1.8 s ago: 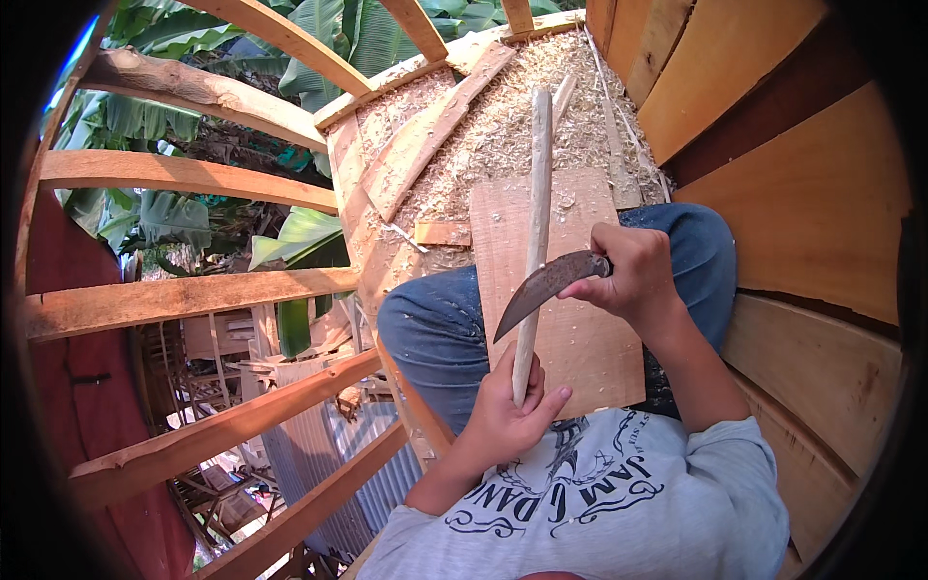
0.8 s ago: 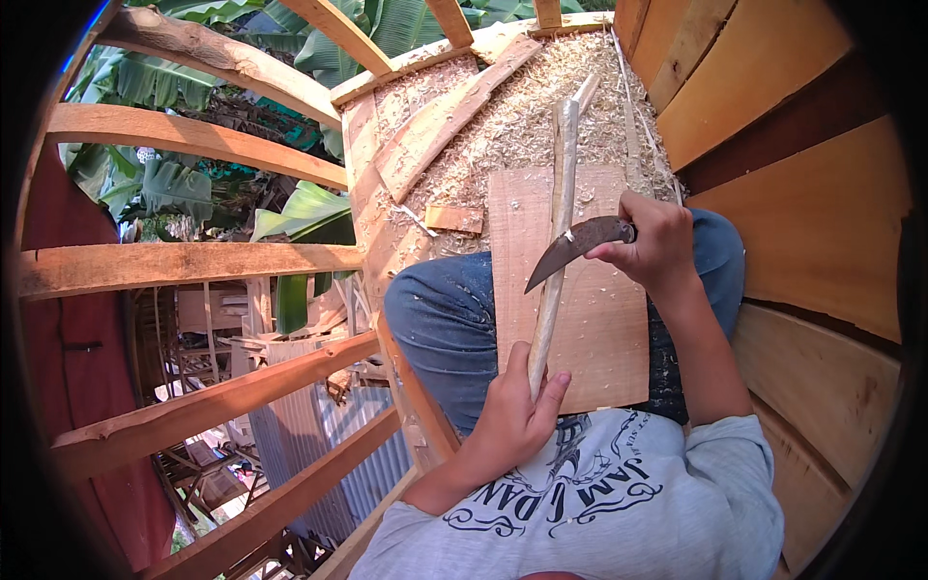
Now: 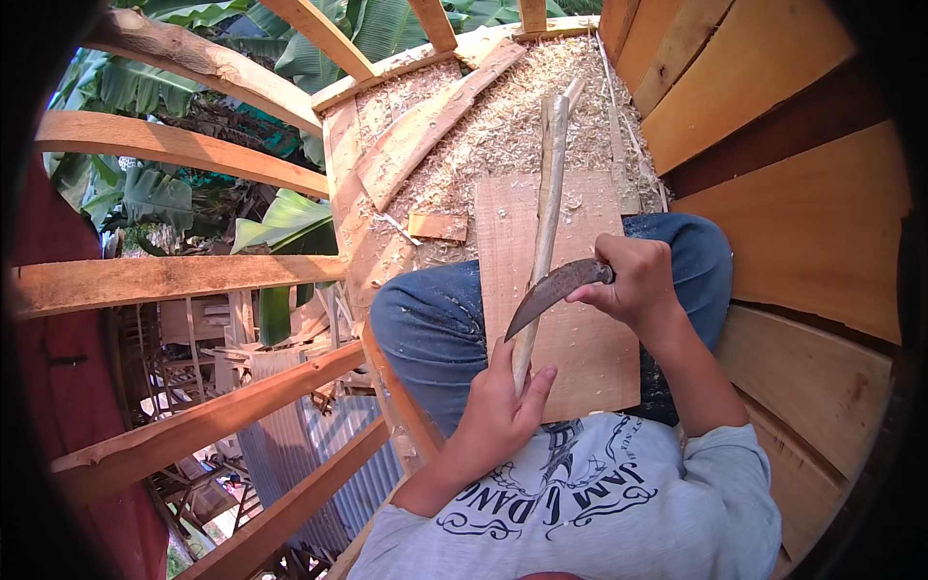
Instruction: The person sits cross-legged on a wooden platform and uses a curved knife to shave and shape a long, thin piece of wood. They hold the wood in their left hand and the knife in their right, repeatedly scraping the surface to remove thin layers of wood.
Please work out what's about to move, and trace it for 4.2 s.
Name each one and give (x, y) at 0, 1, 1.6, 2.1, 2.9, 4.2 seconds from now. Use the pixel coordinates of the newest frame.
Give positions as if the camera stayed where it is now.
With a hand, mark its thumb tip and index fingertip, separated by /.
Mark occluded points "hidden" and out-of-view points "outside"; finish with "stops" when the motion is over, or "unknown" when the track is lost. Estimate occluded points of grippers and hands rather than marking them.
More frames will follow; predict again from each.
long pale wooden stick: (542, 261) (535, 262) (545, 268) (539, 273) (523, 281) (520, 269)
curved knife: (568, 277) (560, 222) (554, 281) (668, 114) (554, 251) (573, 145)
left hand: (549, 367)/(529, 368) (547, 362)/(524, 359) (544, 380)/(523, 377) (537, 389)/(514, 382) (545, 390)/(518, 375) (550, 383)/(523, 366)
right hand: (559, 299)/(613, 271) (547, 264)/(589, 246) (558, 285)/(589, 275) (648, 154)/(652, 191) (571, 280)/(586, 262) (582, 195)/(597, 195)

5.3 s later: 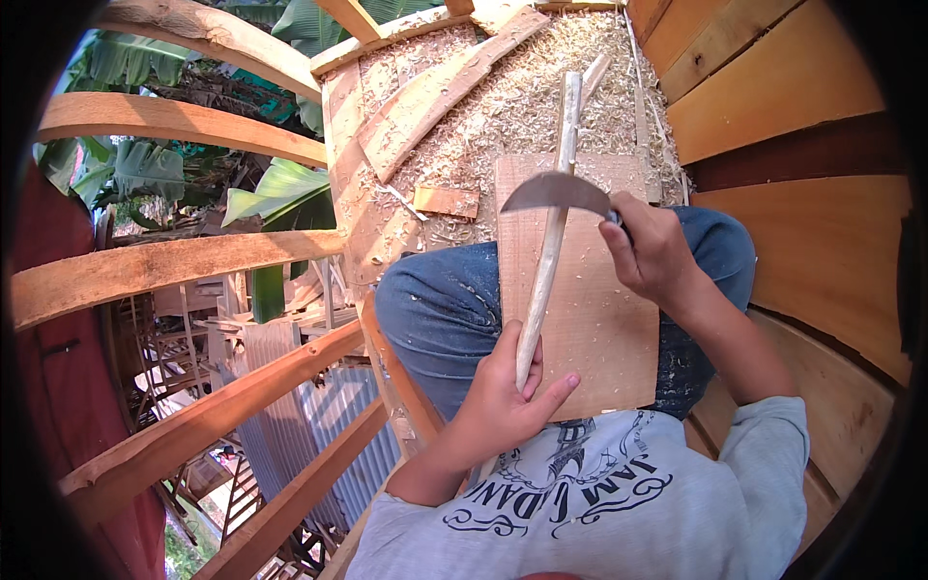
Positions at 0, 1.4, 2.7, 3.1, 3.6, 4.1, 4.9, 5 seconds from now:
long pale wooden stick: (551, 249) (581, 283) (562, 280) (563, 277) (566, 273) (564, 275) (562, 266) (555, 255)
curved knife: (571, 191) (663, 104) (600, 229) (617, 213) (605, 215) (599, 220) (578, 244) (608, 154)
left hand: (569, 376)/(539, 351) (567, 416)/(540, 396) (574, 413)/(548, 389) (574, 409)/(548, 387) (578, 409)/(550, 388) (579, 403)/(551, 375) (576, 396)/(547, 370) (572, 387)/(543, 365)
right hand: (588, 233)/(605, 220) (673, 150)/(678, 159) (626, 242)/(644, 234) (630, 256)/(649, 247) (634, 236)/(650, 233) (623, 237)/(637, 231) (607, 229)/(625, 223) (618, 203)/(636, 201)

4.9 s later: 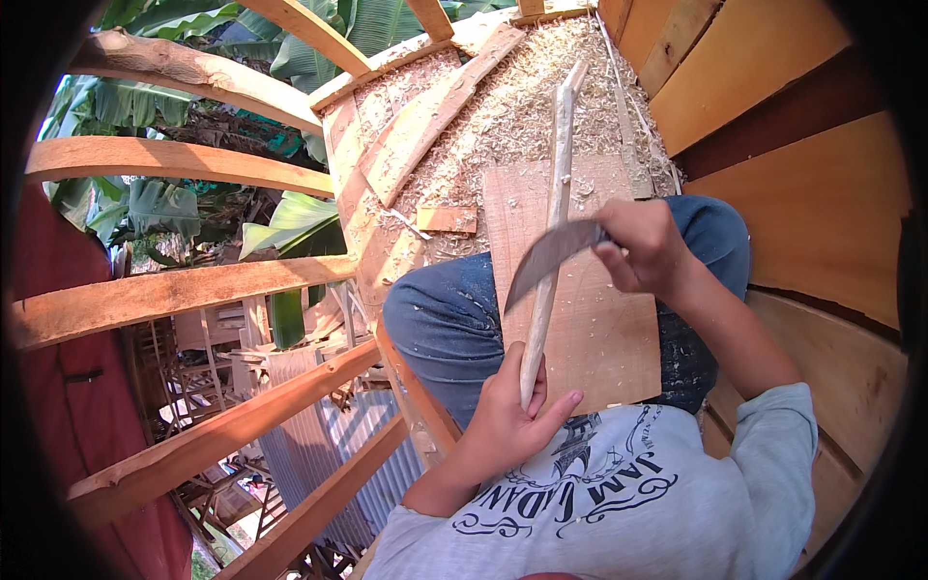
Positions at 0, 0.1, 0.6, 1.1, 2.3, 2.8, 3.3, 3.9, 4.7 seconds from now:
long pale wooden stick: (550, 264) (542, 254) (535, 248) (532, 241) (531, 219) (536, 218) (470, 237) (455, 252) (482, 247)
curved knife: (563, 242) (582, 154) (570, 153) (563, 137) (555, 108) (577, 70) (588, 87) (553, 110) (529, 147)
left hand: (573, 389)/(542, 365) (570, 380)/(539, 360) (565, 377)/(537, 356) (566, 368)/(539, 346) (565, 341)/(536, 323) (565, 349)/(536, 329) (497, 316)/(489, 315) (480, 320)/(477, 316) (505, 344)/(484, 330)
right hand: (588, 225)/(606, 218) (597, 199)/(615, 195) (594, 180)/(611, 178) (582, 160)/(597, 151) (571, 132)/(588, 132) (596, 98)/(602, 115) (591, 109)/(594, 134) (576, 137)/(590, 152) (544, 163)/(577, 156)

